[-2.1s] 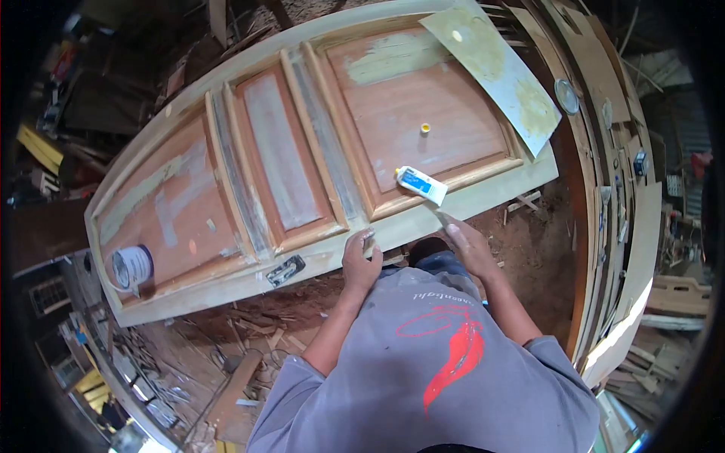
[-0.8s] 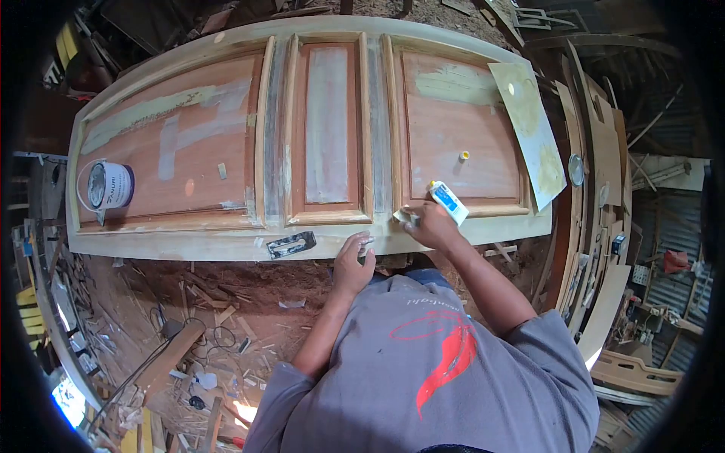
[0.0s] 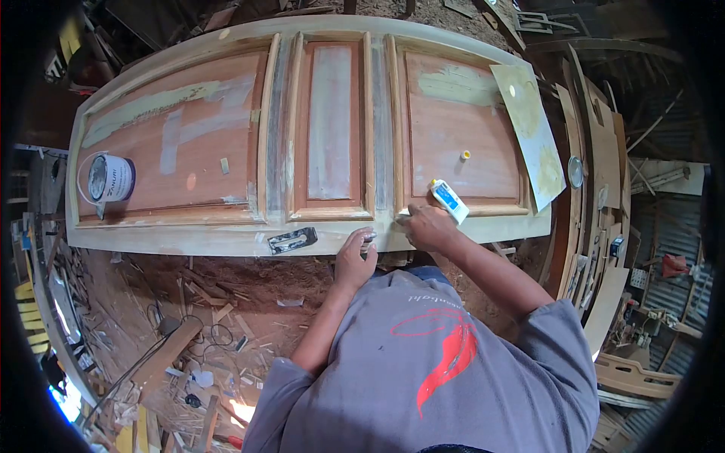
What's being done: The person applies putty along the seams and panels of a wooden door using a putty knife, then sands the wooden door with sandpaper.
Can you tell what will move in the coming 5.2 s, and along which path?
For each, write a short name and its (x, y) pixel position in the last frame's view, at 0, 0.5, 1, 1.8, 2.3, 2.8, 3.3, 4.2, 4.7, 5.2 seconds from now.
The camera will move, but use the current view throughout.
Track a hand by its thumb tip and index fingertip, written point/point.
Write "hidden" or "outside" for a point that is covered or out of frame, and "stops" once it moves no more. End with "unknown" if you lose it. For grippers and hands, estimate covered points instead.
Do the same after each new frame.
flat metal putty scraper: (404, 216) (440, 248) (458, 245) (491, 217) (494, 217) (494, 218) (494, 215) (505, 213) (507, 211) (499, 210)
left hand: (372, 246)/(371, 232) (400, 250)/(392, 212) (401, 251)/(391, 214) (416, 241)/(411, 202) (417, 232)/(415, 189) (423, 236)/(414, 191) (427, 233)/(435, 187) (425, 230)/(435, 184) (417, 218)/(442, 181) (420, 230)/(426, 185)
right hand: (415, 235)/(412, 230) (443, 260)/(440, 243) (459, 259)/(456, 240) (496, 228)/(488, 211) (499, 227)/(490, 209) (499, 229)/(491, 211) (498, 225)/(490, 208) (509, 223)/(501, 205) (510, 221)/(503, 203) (501, 220)/(494, 202)

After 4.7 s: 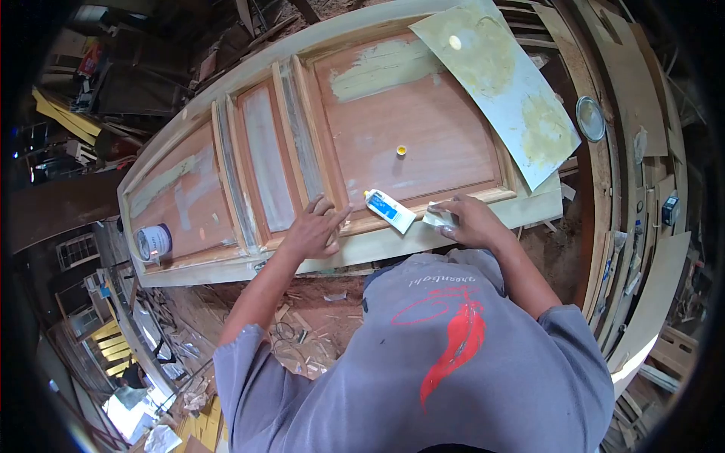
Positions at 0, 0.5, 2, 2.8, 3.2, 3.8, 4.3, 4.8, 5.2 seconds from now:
flat metal putty scraper: (438, 217) (422, 221) (322, 227) (284, 265) (274, 261) (272, 246) (279, 249) stops
left hand: (335, 242)/(350, 201) (338, 254)/(331, 212) (328, 248)/(293, 227) (285, 273)/(261, 268) (275, 270)/(252, 262) (271, 257)/(246, 245) (279, 260)/(249, 248) (282, 269)/(252, 259) (280, 264)/(250, 252)
right hand: (441, 232)/(435, 207) (423, 234)/(417, 211) (337, 241)/(318, 214) (344, 251)/(349, 233) (334, 235)/(340, 239) (343, 241)/(348, 220) (342, 232)/(346, 227) (336, 228)/(343, 240) (340, 220)/(345, 232)

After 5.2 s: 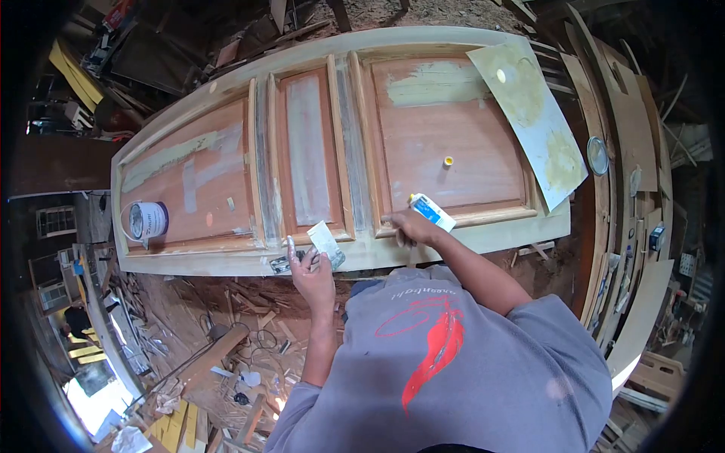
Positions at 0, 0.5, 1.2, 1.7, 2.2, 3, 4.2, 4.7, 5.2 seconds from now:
left hand: (324, 255)/(288, 239) (322, 255)/(286, 240) (315, 261)/(281, 247) (315, 260)/(280, 246) (317, 257)/(282, 241) (318, 252)/(283, 234) (313, 263)/(279, 249) stops

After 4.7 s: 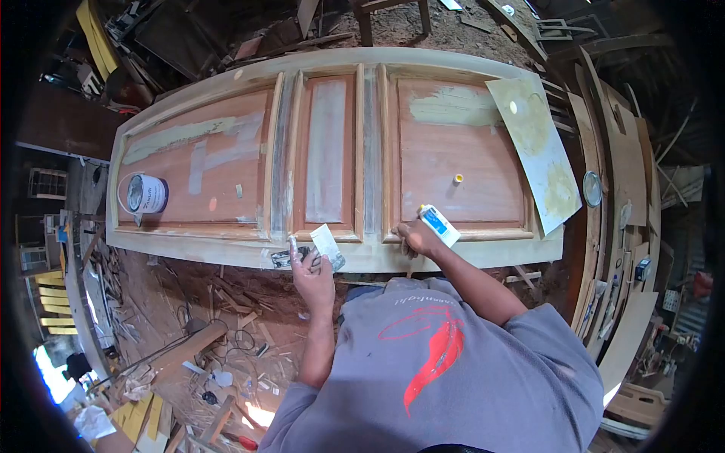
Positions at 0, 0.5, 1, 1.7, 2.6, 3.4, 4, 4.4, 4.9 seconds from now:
flat metal putty scraper: (327, 247) (331, 243) (330, 242) (388, 223) (461, 221) stops
crumpled yellow rag: hidden hidden hidden (621, 331) (625, 321) (640, 315) outside outside outside
left hand: (325, 258)/(291, 239) (330, 255)/(295, 235) (326, 254)/(294, 234) (386, 236)/(365, 201) (447, 293)/(444, 271) (495, 312)/(495, 296) (438, 345)/(436, 319) (325, 358)/(324, 342) (277, 370)/(273, 352)
right hand: (398, 227)/(401, 243) (407, 218)/(401, 234) (389, 254)/(388, 238) (429, 279)/(431, 262) (610, 317)/(612, 316) (633, 312)/(635, 316) (448, 351)/(455, 332) (339, 370)/(327, 369) (299, 386)/(276, 378)

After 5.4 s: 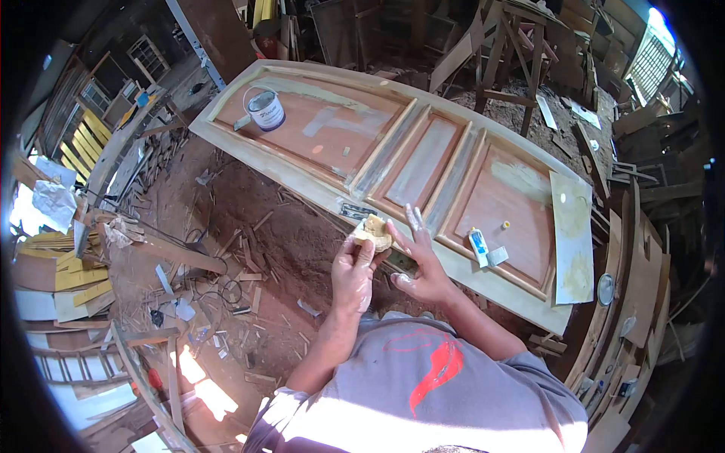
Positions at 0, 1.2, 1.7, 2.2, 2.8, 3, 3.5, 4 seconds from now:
crumpled yellow rag: (373, 232) (403, 253) (403, 250) (371, 245) (427, 250) (421, 257) (347, 255) (197, 227)
left hand: (366, 240)/(368, 226) (375, 247)/(379, 243) (381, 255)/(381, 249) (352, 237)/(345, 236) (397, 258)/(392, 251) (381, 263)/(382, 260) (349, 267)/(348, 262) (265, 249)/(271, 248)
right hand: (395, 278)/(389, 224) (407, 296)/(396, 231) (413, 291)/(382, 262) (419, 294)/(396, 268) (413, 308)/(388, 297) (414, 317)/(388, 313) (389, 315)/(365, 313) (288, 275)/(266, 268)

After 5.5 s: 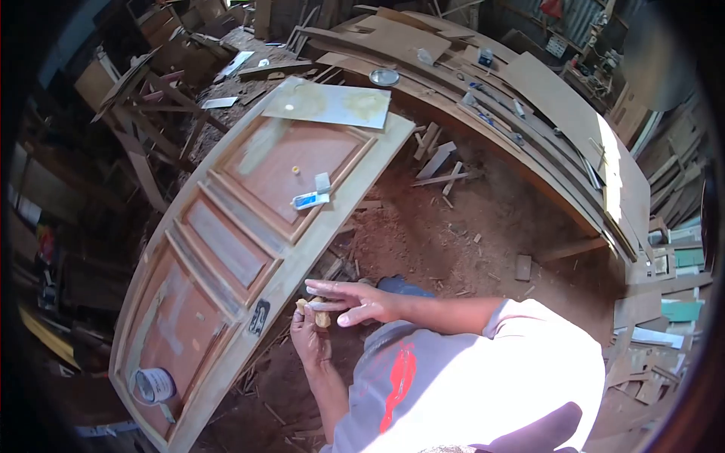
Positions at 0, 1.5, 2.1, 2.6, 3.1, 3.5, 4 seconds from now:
crumpled yellow rag: (314, 311) (481, 93) (467, 67) (478, 90) (478, 111) (423, 205) (361, 312)
folded gray sandpaper: (519, 108) (519, 108) (521, 108) (495, 96) (463, 120) (398, 207) (348, 305)
left hand: (304, 305)/(309, 300) (481, 92)/(478, 91) (465, 66)/(459, 63) (474, 85)/(470, 88) (476, 105)/(468, 103) (411, 200)/(406, 198) (350, 321)/(327, 324)
right hand: (341, 324)/(310, 282) (491, 100)/(492, 93) (525, 107)/(528, 104) (501, 90)/(500, 93) (478, 105)/(486, 117) (421, 190)/(415, 190) (339, 298)/(338, 306)

